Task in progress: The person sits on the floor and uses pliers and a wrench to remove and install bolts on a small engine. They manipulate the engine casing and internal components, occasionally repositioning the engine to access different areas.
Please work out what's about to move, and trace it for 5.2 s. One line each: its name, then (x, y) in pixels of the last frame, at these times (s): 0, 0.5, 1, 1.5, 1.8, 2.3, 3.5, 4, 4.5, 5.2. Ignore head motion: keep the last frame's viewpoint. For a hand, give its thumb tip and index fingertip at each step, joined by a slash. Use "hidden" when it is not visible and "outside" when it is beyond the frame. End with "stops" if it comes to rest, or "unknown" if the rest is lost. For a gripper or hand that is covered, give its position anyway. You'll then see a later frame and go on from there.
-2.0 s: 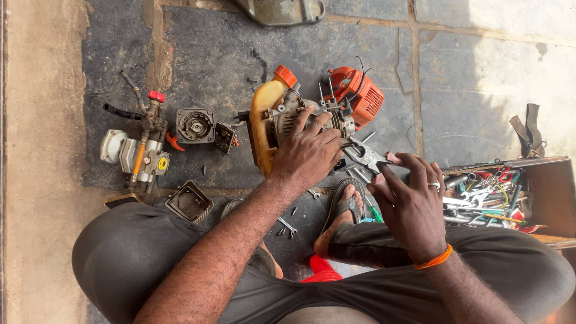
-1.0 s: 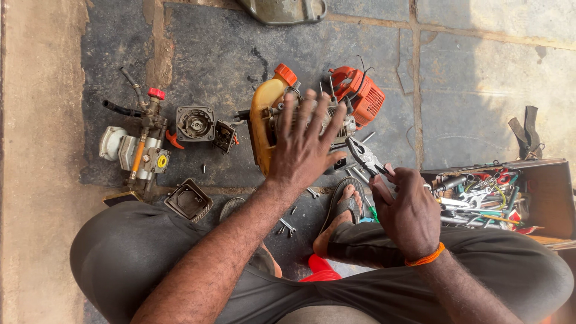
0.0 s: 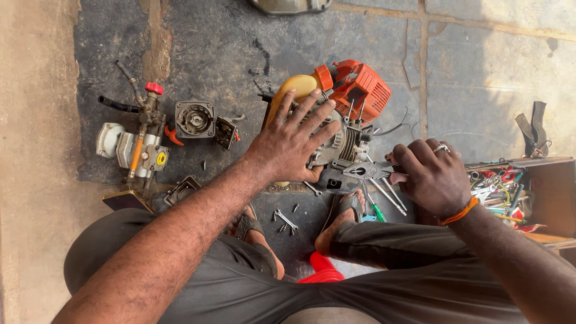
pliers with pink handles: (378, 170) (399, 164) (395, 182) (410, 201) stops
long thin metal stud bolt: (355, 150) (355, 150) (355, 150) (355, 150) (361, 137) (351, 145) (360, 139) stops
left hand: (320, 172)/(336, 123) (322, 165)/(329, 115) (328, 166)/(332, 114) (324, 166)/(321, 102) (334, 163)/(313, 99) (331, 163)/(315, 105) (351, 145)/(337, 107) (351, 143)/(338, 111) (339, 125)/(332, 104) (345, 129)/(331, 104)
right hand: (385, 176)/(396, 156) (396, 154)/(390, 118) (383, 169)/(386, 174) (392, 127)/(394, 146) (365, 140)/(381, 152) (369, 150)/(353, 142) (372, 155)/(366, 146) (357, 157)/(365, 145) (359, 156)/(357, 144) (364, 161)/(373, 150)

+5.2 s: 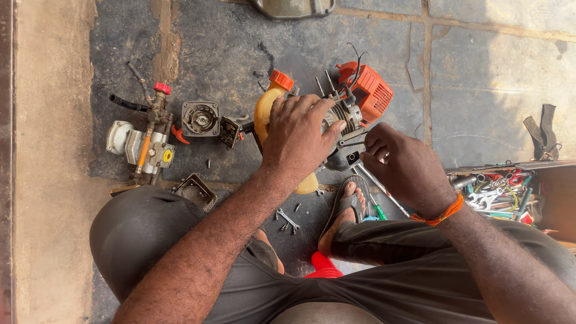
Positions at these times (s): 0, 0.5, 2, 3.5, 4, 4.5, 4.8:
left hand: (343, 125)/(329, 101) (343, 127)/(330, 102) (344, 127)/(330, 104) (342, 129)/(328, 104) (341, 135)/(330, 110) (343, 148)/(344, 127) (346, 146)/(346, 140)
right hand: (361, 157)/(371, 147) (382, 144)/(389, 124) (366, 137)/(383, 158) (362, 141)/(387, 151) (361, 155)/(348, 140) (351, 140)/(362, 158) (351, 149)/(363, 150)

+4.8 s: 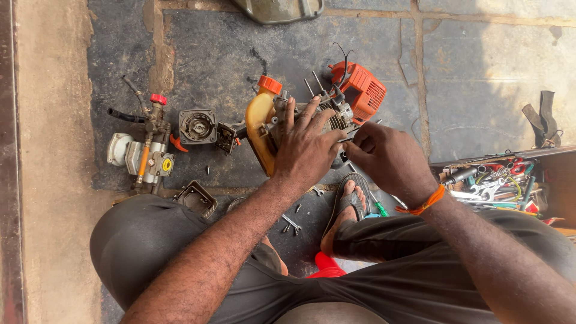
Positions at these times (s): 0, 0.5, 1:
left hand: (340, 144)/(340, 138) (338, 140)/(340, 124) (340, 135)/(342, 126)
right hand: (343, 147)/(356, 147) (363, 148)/(356, 137) (353, 141)/(352, 130)

